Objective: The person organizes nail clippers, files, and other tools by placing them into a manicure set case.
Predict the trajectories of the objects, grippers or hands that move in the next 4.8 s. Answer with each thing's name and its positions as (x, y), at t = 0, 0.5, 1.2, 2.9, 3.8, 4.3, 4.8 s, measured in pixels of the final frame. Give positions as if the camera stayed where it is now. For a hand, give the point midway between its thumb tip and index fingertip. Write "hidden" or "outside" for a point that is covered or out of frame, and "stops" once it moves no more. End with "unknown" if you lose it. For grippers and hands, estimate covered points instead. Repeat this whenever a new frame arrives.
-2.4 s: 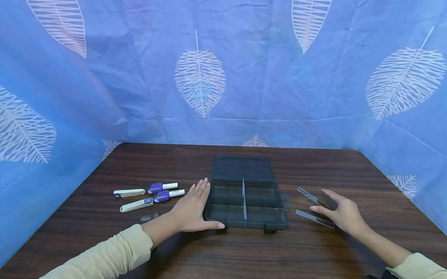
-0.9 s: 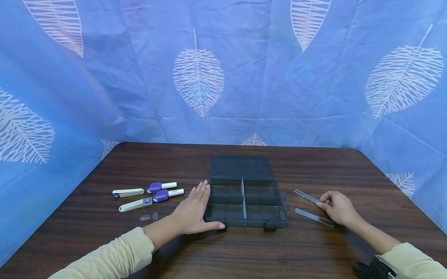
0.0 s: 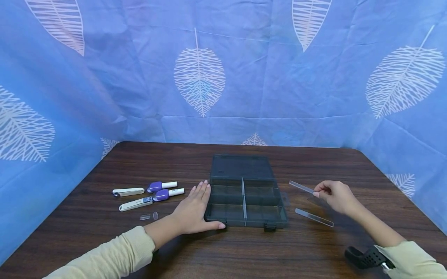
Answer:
clear glass nail file: (305, 189) (290, 180) (262, 185) (259, 191) stops
right hand: (320, 194) (305, 185) (276, 186) (289, 187) (329, 219) (332, 223) (332, 220)

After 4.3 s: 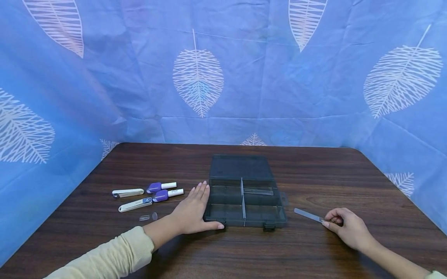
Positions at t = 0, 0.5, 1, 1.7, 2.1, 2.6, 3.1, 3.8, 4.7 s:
clear glass nail file: (313, 217) (313, 214) (309, 205) (282, 190) (263, 189) (259, 194) stops
right hand: (331, 223) (331, 220) (326, 212) (299, 194) (280, 190) (271, 193) (273, 195) (269, 175) (280, 203)

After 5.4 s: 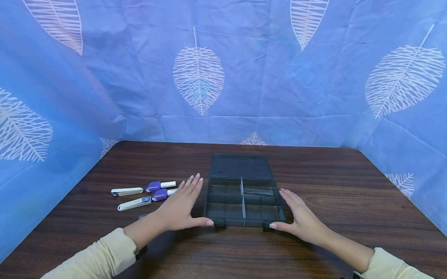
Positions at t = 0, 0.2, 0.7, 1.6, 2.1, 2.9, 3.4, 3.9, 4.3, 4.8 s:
white nail clipper: (134, 203) (134, 203) (134, 203) (134, 201) (134, 200) (137, 200) (152, 197) (175, 194) (190, 194) (213, 201)
left hand: (213, 199) (197, 194) (162, 199) (133, 205) (132, 203) (134, 202) (150, 199) (171, 197) (186, 197) (210, 203)

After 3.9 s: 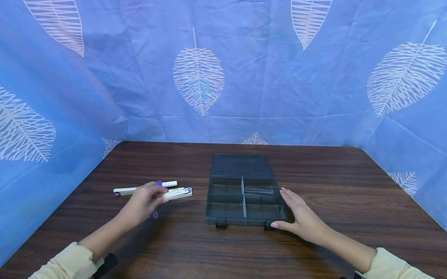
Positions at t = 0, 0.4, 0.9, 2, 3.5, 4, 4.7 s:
white nail clipper: (175, 194) (190, 193) (213, 200) (227, 208) stops
left hand: (171, 197) (187, 196) (210, 202) (224, 211) (172, 187) (150, 182) (131, 191)

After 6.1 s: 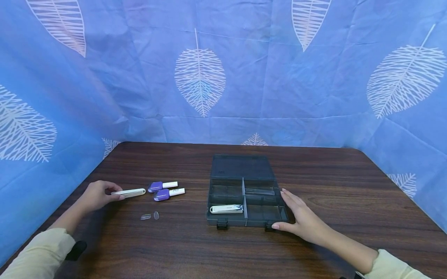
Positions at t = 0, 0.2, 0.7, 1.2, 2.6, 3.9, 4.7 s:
white nail clipper: (129, 193) (131, 193) (136, 192) (144, 195) (183, 200) (228, 206) (229, 215)
left hand: (127, 196) (128, 196) (134, 195) (143, 197) (182, 202) (228, 208) (224, 214)

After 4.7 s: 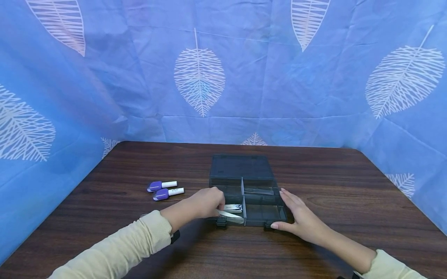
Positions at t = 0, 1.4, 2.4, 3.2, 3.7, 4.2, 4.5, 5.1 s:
purple nail polish bottle with white cap: (168, 194) (168, 194) (168, 192) (176, 192) (185, 186) (204, 183) (213, 184) (228, 185)
left hand: (223, 214) (172, 188) (166, 196) (172, 194) (182, 187) (201, 184) (211, 184) (226, 185)

